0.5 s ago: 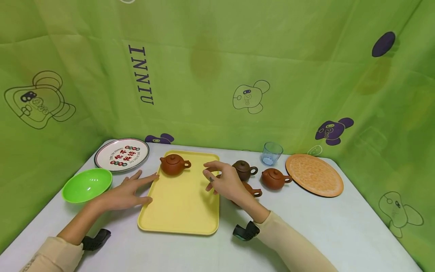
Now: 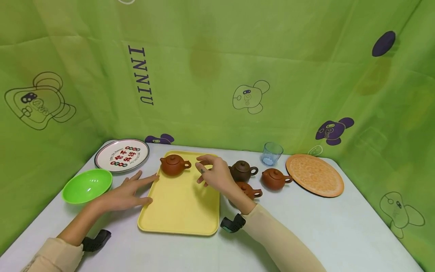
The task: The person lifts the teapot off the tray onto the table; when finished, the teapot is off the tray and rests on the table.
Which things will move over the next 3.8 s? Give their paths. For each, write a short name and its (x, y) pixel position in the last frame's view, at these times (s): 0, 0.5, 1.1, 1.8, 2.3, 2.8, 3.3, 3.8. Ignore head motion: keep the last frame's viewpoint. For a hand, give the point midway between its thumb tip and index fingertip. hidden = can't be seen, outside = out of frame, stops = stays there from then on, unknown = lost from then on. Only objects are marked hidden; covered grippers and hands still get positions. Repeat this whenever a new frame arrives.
reddish-brown clay teapot: (174, 165) (174, 165) (174, 165) (174, 165) (174, 165) (173, 167) (176, 168) (190, 172)
right hand: (194, 162) (190, 160) (187, 161) (184, 163) (184, 163) (185, 163) (189, 164) (203, 168)

